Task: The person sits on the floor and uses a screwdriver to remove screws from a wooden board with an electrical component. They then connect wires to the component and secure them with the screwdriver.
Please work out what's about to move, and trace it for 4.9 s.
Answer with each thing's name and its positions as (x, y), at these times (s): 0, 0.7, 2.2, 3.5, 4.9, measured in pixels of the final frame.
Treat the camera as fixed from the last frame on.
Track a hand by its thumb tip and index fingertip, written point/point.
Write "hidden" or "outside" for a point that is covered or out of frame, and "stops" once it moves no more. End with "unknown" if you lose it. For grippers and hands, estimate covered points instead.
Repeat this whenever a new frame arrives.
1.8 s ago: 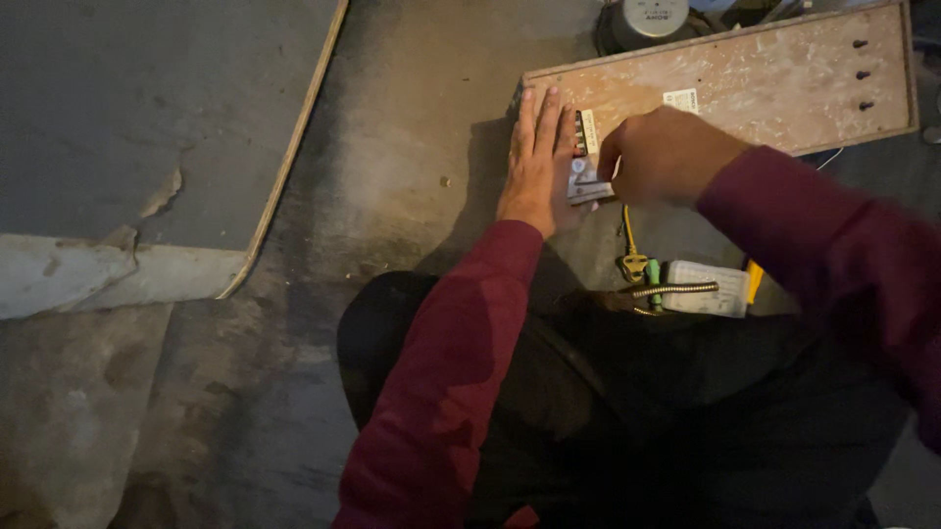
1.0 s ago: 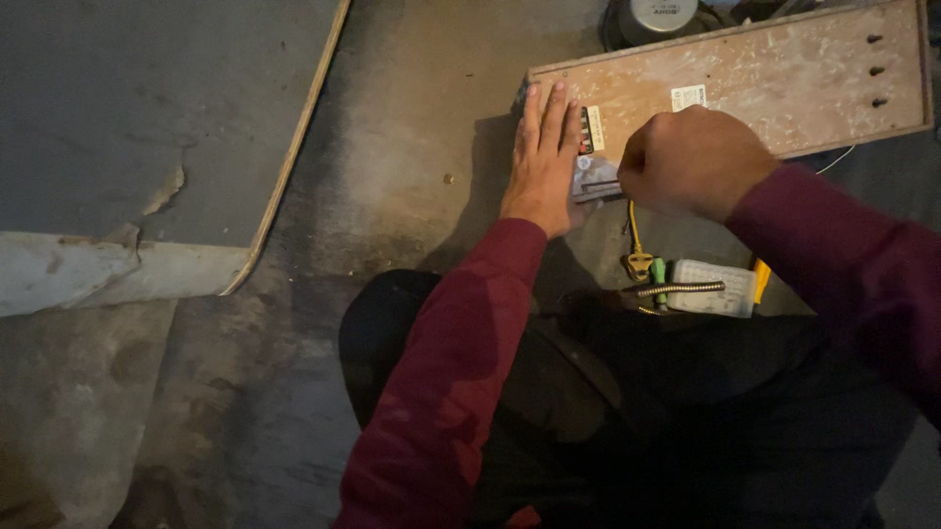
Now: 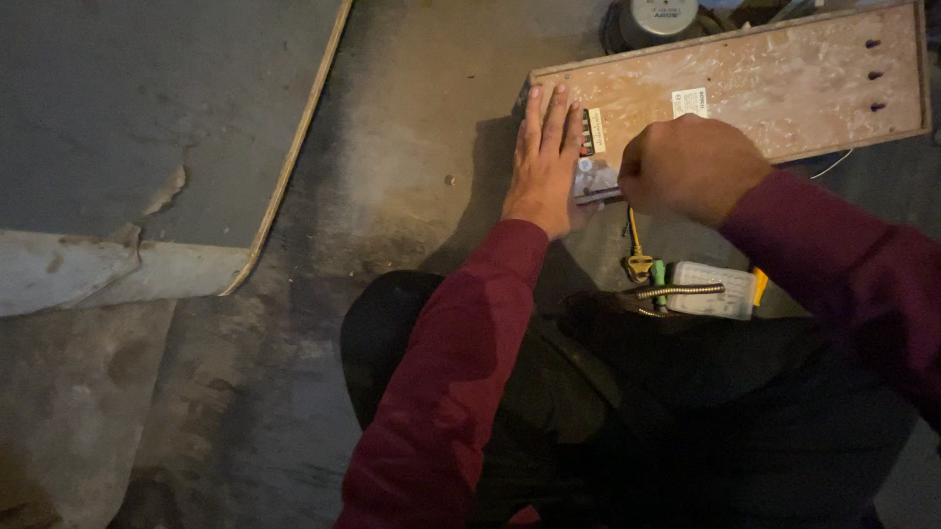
left hand: (592, 207)/(576, 98) (595, 204)/(575, 102) (583, 177)/(575, 99) (571, 167)/(576, 103) (565, 173)/(578, 139)
right hand: (633, 183)/(637, 179) (630, 181)/(635, 178) (625, 209)/(634, 196) (618, 201)/(626, 195) (596, 180)/(632, 153)

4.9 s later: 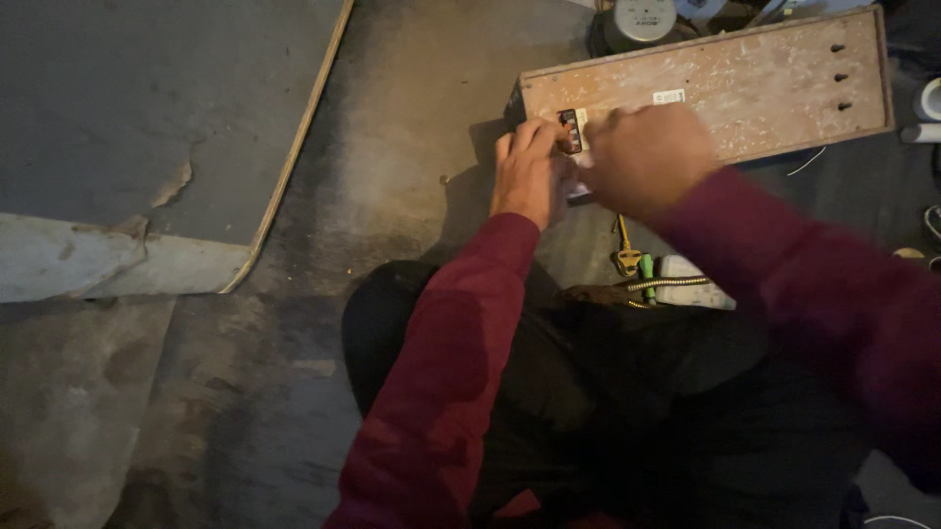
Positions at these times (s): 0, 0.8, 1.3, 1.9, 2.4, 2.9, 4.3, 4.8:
left hand: (553, 168)/(565, 137) (592, 198)/(566, 104) (588, 198)/(566, 105) (589, 198)/(568, 107) (588, 200)/(569, 109) stops
right hand: (581, 169)/(614, 145) (617, 185)/(619, 185) (606, 189)/(621, 173) (594, 172)/(624, 158) (615, 191)/(632, 184) (594, 191)/(623, 175) (618, 191)/(632, 184) (598, 203)/(622, 187)

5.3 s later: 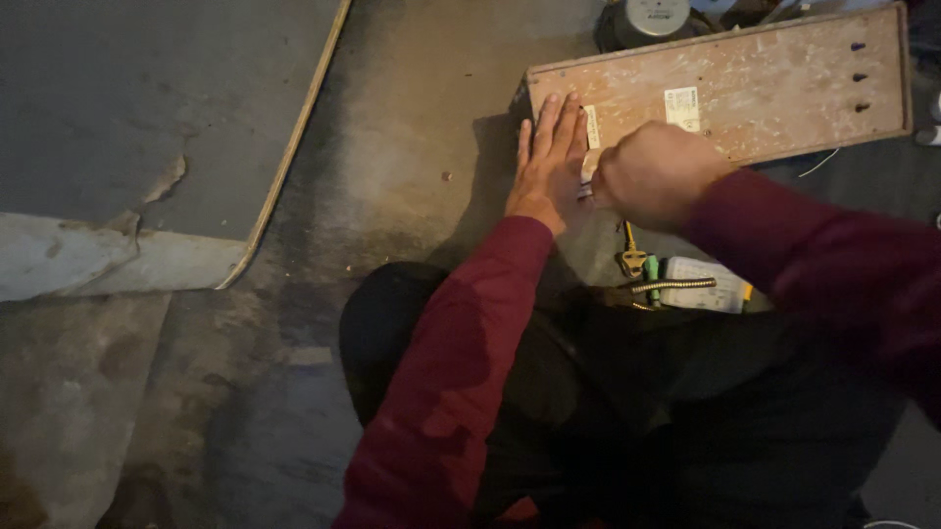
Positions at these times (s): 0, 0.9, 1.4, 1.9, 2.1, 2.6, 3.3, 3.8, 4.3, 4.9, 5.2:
left hand: (589, 198)/(578, 108) (552, 177)/(581, 164) (541, 185)/(571, 160) (551, 188)/(576, 163) (565, 190)/(588, 170) (578, 189)/(587, 174) (576, 187)/(585, 168) (576, 174)/(586, 158) (579, 183)/(575, 165) (574, 184)/(584, 167) (567, 187)/(578, 167)
right hand: (617, 196)/(626, 192) (603, 174)/(633, 172) (598, 188)/(625, 173) (622, 194)/(614, 178) (623, 204)/(613, 185) (602, 184)/(629, 182) (614, 184)/(602, 176) (581, 193)/(612, 164) (620, 189)/(606, 175) (596, 183)/(624, 177) (608, 190)/(612, 176)

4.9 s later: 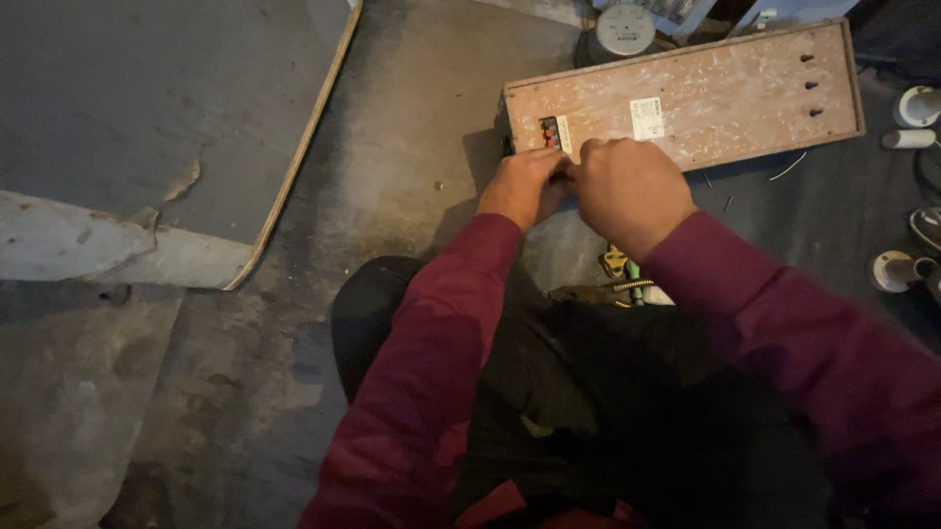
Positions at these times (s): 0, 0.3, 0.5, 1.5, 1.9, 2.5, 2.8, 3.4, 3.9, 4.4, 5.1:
green-handled screwdriver: (568, 175) (563, 170) (563, 169) (584, 156) (574, 169) (568, 157) (567, 158) (568, 163) stops
right hand: (575, 178)/(601, 173) (586, 185)/(590, 173) (594, 185)/(584, 169) (569, 165)/(596, 149) (601, 172)/(585, 165) (564, 156)/(589, 154) (590, 169)/(585, 155) (576, 148)/(590, 146) (591, 165)/(582, 154) (591, 165)/(579, 150) (576, 173)/(570, 160)

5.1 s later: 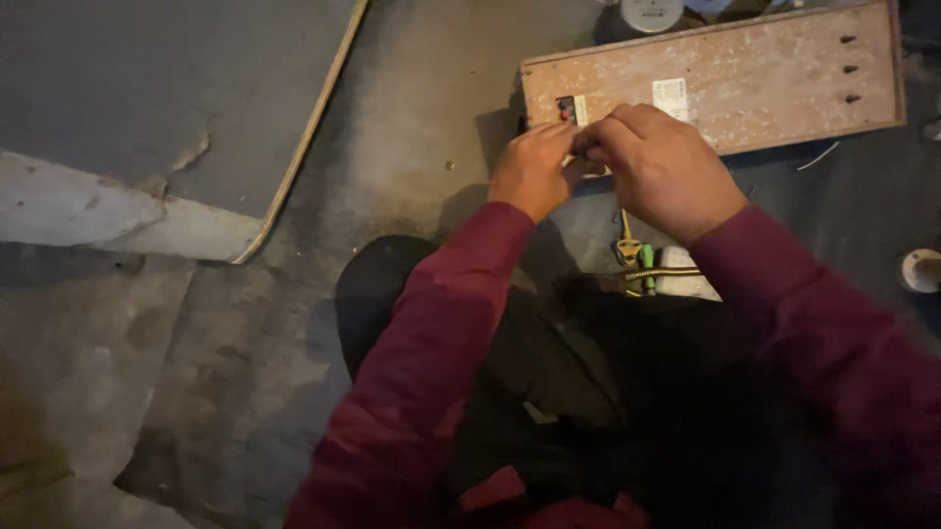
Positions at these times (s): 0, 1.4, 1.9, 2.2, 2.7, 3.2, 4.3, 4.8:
right hand: (595, 156)/(589, 143) (584, 148)/(583, 130) (613, 129)/(608, 114) (594, 148)/(583, 125) (601, 141)/(593, 131) (602, 139)/(595, 127) (590, 161)/(592, 123) (606, 147)/(588, 109)

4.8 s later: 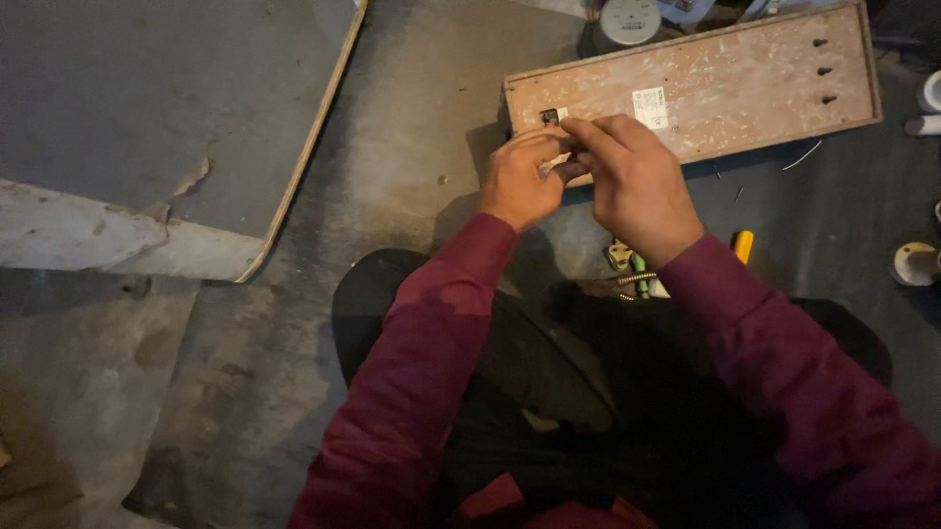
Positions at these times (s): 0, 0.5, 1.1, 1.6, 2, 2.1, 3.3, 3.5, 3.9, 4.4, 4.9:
green-handled screwdriver: (573, 153) (570, 150) (584, 146) (570, 157) (573, 151) (572, 151) (583, 145) (583, 146) (585, 144) (591, 144) (582, 146)
right hand: (588, 157)/(569, 121) (582, 149)/(576, 129) (583, 144)/(586, 128) (593, 170)/(563, 127) (584, 153)/(579, 130) (589, 152)/(576, 130) (577, 151)/(583, 122) (597, 144)/(591, 120) (584, 152)/(584, 121) (580, 153)/(584, 107) (576, 167)/(583, 135)

